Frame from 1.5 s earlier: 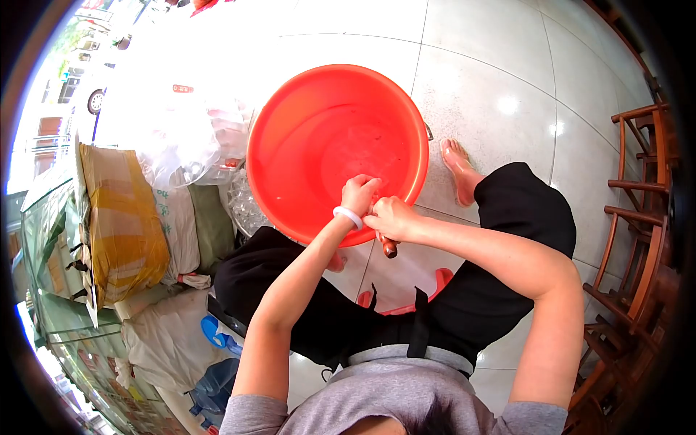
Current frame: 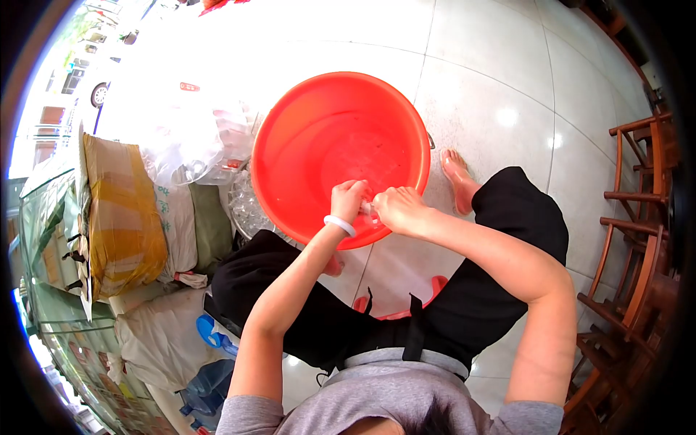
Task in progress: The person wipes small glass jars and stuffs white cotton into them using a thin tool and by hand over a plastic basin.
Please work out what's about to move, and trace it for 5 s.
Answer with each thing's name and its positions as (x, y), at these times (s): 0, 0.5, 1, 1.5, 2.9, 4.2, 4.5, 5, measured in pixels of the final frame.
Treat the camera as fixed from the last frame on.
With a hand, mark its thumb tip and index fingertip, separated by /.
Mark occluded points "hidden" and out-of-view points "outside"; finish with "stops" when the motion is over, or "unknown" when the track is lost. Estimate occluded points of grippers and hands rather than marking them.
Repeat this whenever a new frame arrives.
small clear glass jar: (363, 204) (338, 188) (330, 190) (330, 197) (326, 191) (318, 187) (318, 176) (322, 198)
white cotton wad: (372, 213) (354, 188) (346, 198) (353, 215) (351, 202) (342, 199) (343, 199) (347, 208)
left hand: (363, 182)/(366, 191) (330, 161)/(341, 174) (325, 167)/(340, 171) (328, 169)/(340, 187) (317, 167)/(331, 188) (310, 169)/(328, 175) (310, 165)/(324, 155) (317, 173)/(330, 191)
right hand: (381, 211)/(384, 217) (357, 197)/(360, 204) (353, 196)/(352, 206) (350, 207)/(362, 212) (349, 195)/(355, 207) (345, 194)/(352, 210) (345, 186)/(353, 209) (349, 203)/(350, 207)

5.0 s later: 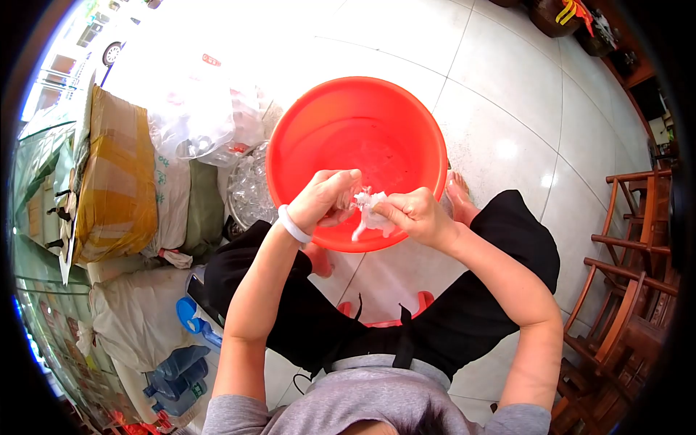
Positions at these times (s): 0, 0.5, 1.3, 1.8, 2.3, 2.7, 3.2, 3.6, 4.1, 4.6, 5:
small clear glass jar: (350, 198) (356, 173) (350, 188) (355, 197) (360, 185) (348, 186) (350, 179) (334, 192) (334, 179) (281, 161) (298, 156)
white cotton wad: (373, 212) (372, 199) (380, 192) (378, 203) (376, 199) (368, 198) (370, 198) (352, 218) (355, 206) (375, 188) (363, 186)
thin tool with wooden handle: hidden (409, 221) hidden hidden hidden hidden hidden hidden (394, 223) (413, 212) hidden
left hand: (351, 172)/(359, 192) (356, 174)/(365, 163) (350, 164)/(349, 190) (356, 173)/(352, 203) (358, 171)/(369, 179) (351, 167)/(362, 168) (350, 180)/(359, 151) (342, 176)/(351, 179) (335, 188)/(348, 167) (265, 150)/(287, 140) (276, 141)/(315, 148)
right hand: (378, 207)/(374, 211) (380, 186)/(384, 215) (386, 196)/(391, 197) (383, 208)/(393, 209) (380, 196)/(387, 217) (379, 192)/(379, 209) (375, 185)/(385, 208) (357, 196)/(375, 215) (361, 196)/(356, 214) (383, 176)/(393, 209) (370, 172)/(374, 198)

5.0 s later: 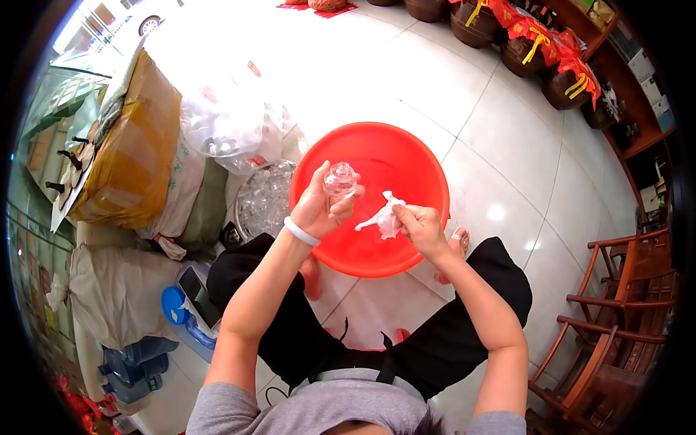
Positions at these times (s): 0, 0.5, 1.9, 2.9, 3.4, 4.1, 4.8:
small clear glass jar: (340, 181) (347, 190) (364, 212) (372, 215) (372, 229) (368, 230) (377, 210)
white cotton wad: (387, 216) (399, 203) (390, 213) (387, 215) (386, 237) (385, 235) (386, 231)
left hand: (324, 163)/(357, 177) (335, 169)/(366, 175) (361, 185)/(370, 215) (370, 198)/(379, 207) (371, 199)/(376, 224) (370, 205)/(366, 231) (378, 204)/(384, 204)
right hand: (397, 206)/(394, 228) (403, 201)/(396, 217) (396, 219)/(400, 223) (390, 215)/(390, 229) (387, 237)/(390, 243) (383, 244)/(397, 245) (393, 221)/(393, 244)

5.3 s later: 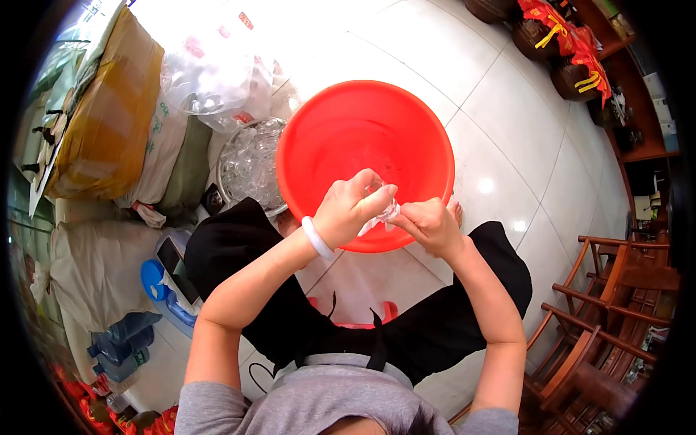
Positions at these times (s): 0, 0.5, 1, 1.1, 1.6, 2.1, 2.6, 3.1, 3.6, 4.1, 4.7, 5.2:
small clear glass jar: (380, 199) (386, 200) (381, 207) (374, 204) (376, 191) (374, 187) (379, 200) (372, 193) (377, 193) (372, 201) (360, 178) (371, 175)
white cotton wad: (384, 215) (386, 222) (393, 208) (386, 208) (403, 200) (403, 194) (396, 214) (379, 213) (382, 221) (386, 211) (390, 189) (399, 196)
thin tool with wooden handle: hidden hidden hidden hidden (421, 206) (417, 202) (407, 212) (394, 209) (398, 215) (392, 212) (408, 193) (414, 195)
left hand: (389, 190)/(380, 196) (394, 191)/(383, 194) (388, 191)/(375, 199) (380, 178)/(374, 199) (373, 163)/(383, 189) (366, 158)/(380, 184) (377, 174)/(377, 195) (376, 174)/(375, 189) (380, 179)/(380, 190) (380, 184)/(372, 194) (356, 148)/(371, 172) (363, 148)/(376, 172)
right hand: (392, 218)/(396, 221) (391, 222)/(388, 221) (391, 220)/(407, 221) (391, 219)/(406, 219) (426, 211)/(426, 206) (424, 211)/(426, 209) (412, 217)/(409, 213) (391, 217)/(380, 208) (395, 217)/(381, 216) (400, 215)/(393, 205) (417, 203)/(410, 196) (421, 205)/(417, 198)

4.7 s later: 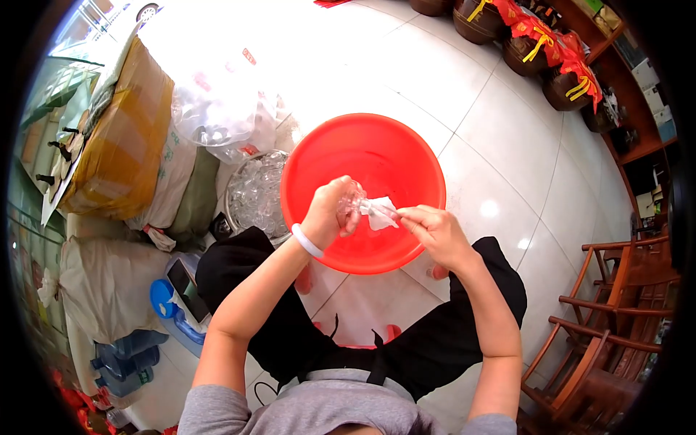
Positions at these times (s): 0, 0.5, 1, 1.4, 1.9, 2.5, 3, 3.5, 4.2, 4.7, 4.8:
small clear glass jar: (351, 203) (361, 200) (369, 219) (361, 220) (344, 204) (355, 186) (369, 203) (372, 203) (367, 212) (364, 213) (360, 220)
white cotton wad: (380, 212) (387, 217) (376, 239) (367, 240) (359, 230) (366, 210) (381, 219) (391, 215) (367, 239) (371, 234) (367, 249)
thin tool with wooden handle: (396, 214) (401, 216) (399, 235) hidden hidden hidden hidden hidden hidden hidden hidden
left hand: (347, 177)/(361, 197) (353, 177)/(366, 197) (374, 203)/(376, 209) (369, 200)/(372, 209) (349, 181)/(351, 200) (357, 179)/(362, 179) (372, 198)/(377, 192) (370, 227)/(382, 187) (368, 199)/(374, 196) (365, 199)/(369, 206) (365, 198)/(366, 212)
right hand: (404, 223)/(398, 218) (408, 225)/(404, 219) (397, 232)/(395, 229) (386, 236)/(378, 232) (369, 210)/(387, 218) (371, 207)/(373, 227) (386, 221)/(392, 230) (393, 216)/(384, 239) (383, 226)/(385, 239) (387, 225)/(384, 240) (386, 231)/(387, 240)

